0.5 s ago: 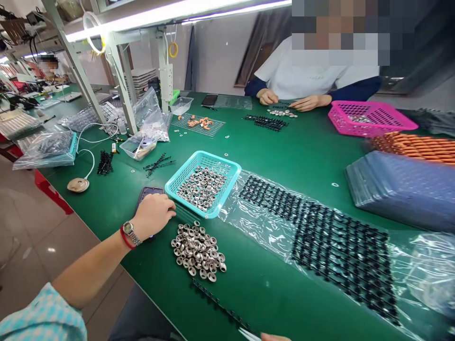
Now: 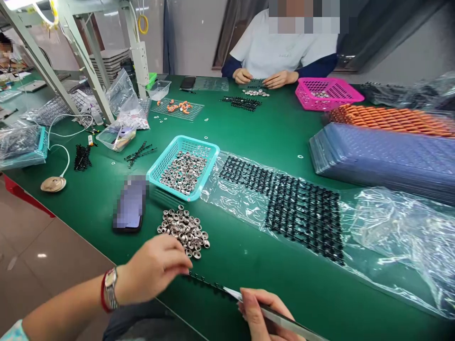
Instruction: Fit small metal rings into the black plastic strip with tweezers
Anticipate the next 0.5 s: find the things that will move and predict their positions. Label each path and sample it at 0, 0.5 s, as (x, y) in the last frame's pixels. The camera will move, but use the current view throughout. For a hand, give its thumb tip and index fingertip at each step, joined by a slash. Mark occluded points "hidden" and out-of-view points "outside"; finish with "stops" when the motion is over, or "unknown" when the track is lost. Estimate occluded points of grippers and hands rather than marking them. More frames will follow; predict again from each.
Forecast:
black plastic strip: (210, 285) (228, 292)
left hand: (185, 262)/(188, 267) (215, 314)/(219, 318)

